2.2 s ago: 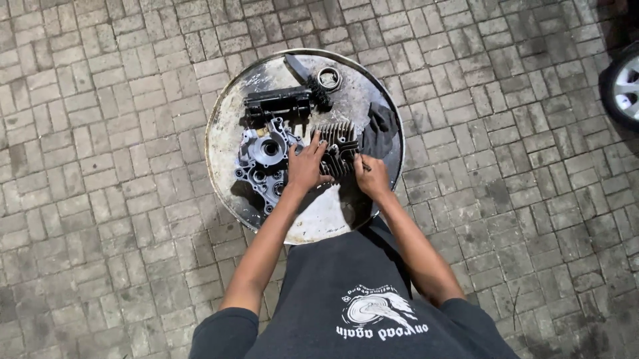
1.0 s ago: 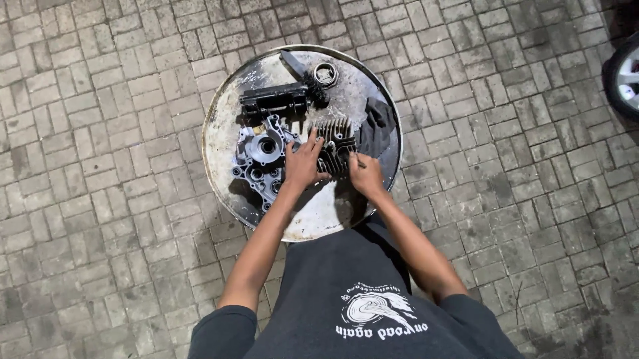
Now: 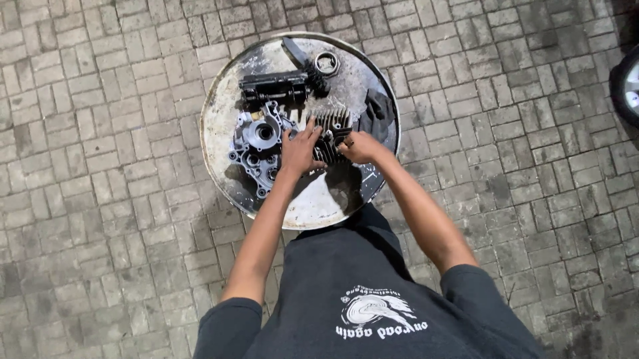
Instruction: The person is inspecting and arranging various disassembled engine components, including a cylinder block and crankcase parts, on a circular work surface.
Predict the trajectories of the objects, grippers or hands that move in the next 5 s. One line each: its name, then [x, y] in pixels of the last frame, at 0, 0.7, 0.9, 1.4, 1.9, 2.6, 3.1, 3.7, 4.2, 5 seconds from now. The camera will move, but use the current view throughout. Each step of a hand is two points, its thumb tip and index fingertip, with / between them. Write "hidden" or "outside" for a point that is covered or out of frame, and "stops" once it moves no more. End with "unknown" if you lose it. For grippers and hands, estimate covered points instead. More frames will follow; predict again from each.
small dark-handled cleaning brush: [345, 145] [346, 136] [346, 147] [346, 135] [344, 144] [349, 140] [337, 157] [339, 155] [350, 155] [348, 150]
right hand: [339, 149]/[352, 158] [340, 136]/[352, 144] [343, 155]/[354, 161] [339, 138]/[350, 145] [341, 148]/[348, 152] [342, 139]/[353, 147] [331, 161]/[337, 165] [334, 156]/[335, 159] [344, 156]/[349, 161] [339, 148]/[336, 150]

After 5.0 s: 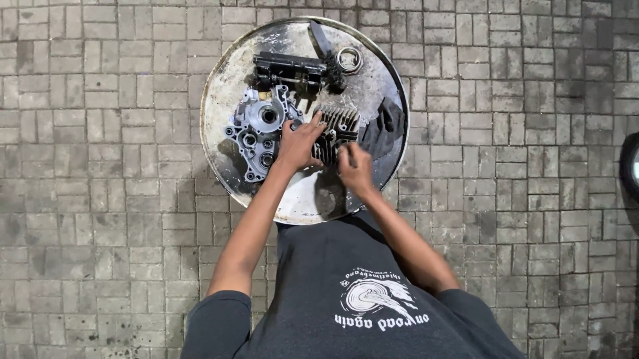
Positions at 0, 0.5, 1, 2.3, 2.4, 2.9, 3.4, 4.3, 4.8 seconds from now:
small dark-handled cleaning brush: [348, 155] [348, 160] [352, 152] [341, 135] [346, 134] [334, 142] [340, 135] [347, 138] [350, 147]
right hand: [340, 150]/[337, 152] [339, 160]/[338, 157] [351, 147]/[341, 144] [338, 138]/[334, 139] [342, 136]/[339, 136] [333, 152]/[336, 152] [336, 142]/[336, 141] [346, 140]/[341, 139] [347, 150]/[350, 143]

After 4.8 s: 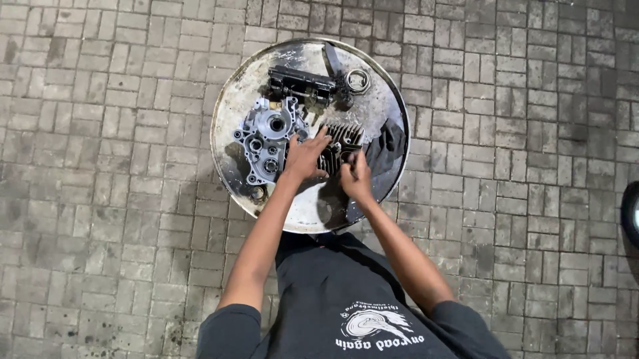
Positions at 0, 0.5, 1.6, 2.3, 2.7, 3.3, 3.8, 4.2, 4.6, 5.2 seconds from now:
small dark-handled cleaning brush: [351, 162] [364, 165] [345, 164] [348, 166] [354, 156] [347, 157] [344, 175] [349, 202] [354, 182] [349, 185]
right hand: [348, 164]/[351, 157] [357, 162]/[358, 157] [341, 163]/[343, 158] [342, 168]/[343, 164] [345, 160]/[349, 154] [344, 164]/[344, 160] [338, 180]/[339, 176] [348, 190]/[348, 189] [352, 172]/[352, 171] [345, 174]/[345, 172]

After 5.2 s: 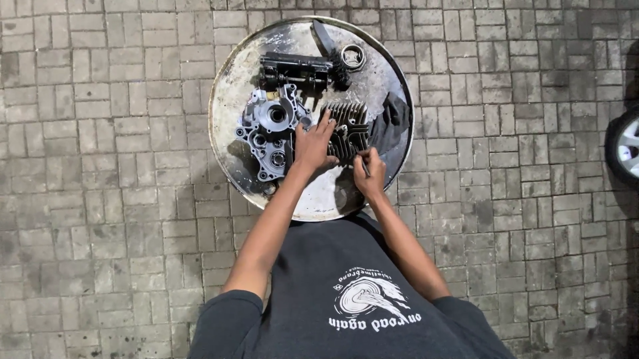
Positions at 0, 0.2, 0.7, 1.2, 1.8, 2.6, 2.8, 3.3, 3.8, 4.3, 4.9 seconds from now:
small dark-handled cleaning brush: [364, 166] [365, 172] [358, 169] [364, 175] [371, 163] [362, 160] [363, 174] [358, 165] [355, 157] [363, 151] [361, 149]
right hand: [359, 155]/[358, 153] [360, 160]/[359, 159] [350, 158]/[352, 155] [361, 162]/[361, 161] [364, 155]/[363, 149] [360, 155]/[360, 156] [360, 166]/[361, 167] [355, 161]/[359, 160] [350, 152]/[350, 151] [356, 148]/[353, 146] [356, 149]/[355, 146]

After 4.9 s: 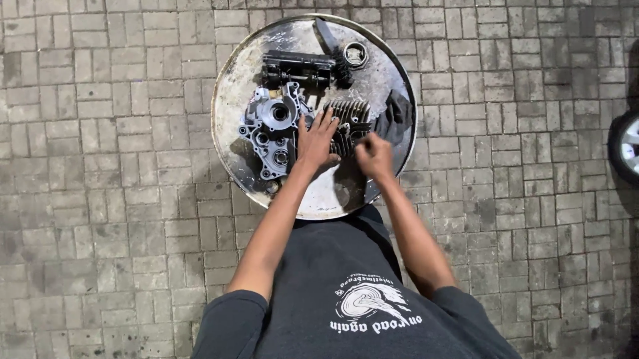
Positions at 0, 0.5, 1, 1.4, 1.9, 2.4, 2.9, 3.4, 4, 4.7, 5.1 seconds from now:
small dark-handled cleaning brush: [364, 146] [362, 147] [363, 135] [355, 140] [352, 136] [358, 141] [352, 125] [356, 142] [362, 140] [370, 145] [356, 127]
left hand: [339, 159]/[338, 119] [340, 156]/[338, 115] [338, 157]/[335, 119] [345, 158]/[338, 114] [357, 152]/[337, 110] [371, 142]/[337, 116] [381, 143]/[335, 121] [363, 150]/[333, 122] [352, 157]/[333, 121] [360, 150]/[326, 135] [378, 148]/[327, 137]
right hand: [359, 145]/[358, 143] [359, 151]/[359, 147] [358, 140]/[358, 136] [353, 147]/[354, 141] [352, 145]/[353, 140] [364, 150]/[362, 144] [354, 133]/[354, 129] [356, 149]/[353, 145] [360, 147]/[357, 142] [366, 148]/[363, 144] [354, 125]/[354, 134]

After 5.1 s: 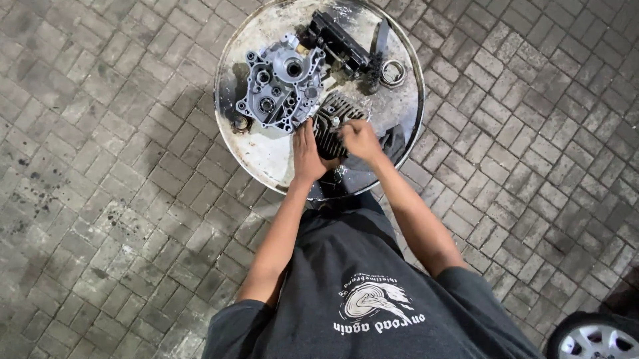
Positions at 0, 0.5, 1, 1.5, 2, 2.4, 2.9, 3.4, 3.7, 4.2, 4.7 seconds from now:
finned engine cylinder head: [337, 126] [337, 126] [336, 125] [331, 112] [364, 96] [352, 103] [357, 107] [356, 113] [359, 113] [358, 120] [363, 115]
small dark-handled cleaning brush: [342, 132] [340, 132] [383, 149] [362, 159] [366, 168] stops
left hand: [345, 162]/[310, 119] [342, 161]/[311, 120] [348, 156]/[316, 116] [330, 126]/[314, 115] [352, 128]/[354, 124] [317, 118]/[300, 100] [317, 120]/[301, 107] [317, 122]/[301, 109] [326, 123]/[308, 109] [358, 122]/[340, 114] [371, 108]/[346, 107]
right hand: [342, 128]/[337, 136] [338, 126]/[341, 139] [375, 149]/[373, 147] [367, 162]/[375, 157] [336, 118]/[381, 85] [345, 144]/[353, 86] [349, 147]/[354, 96] [346, 151]/[354, 102] [348, 152]/[355, 104] [360, 158]/[351, 110] [356, 114]/[372, 56]

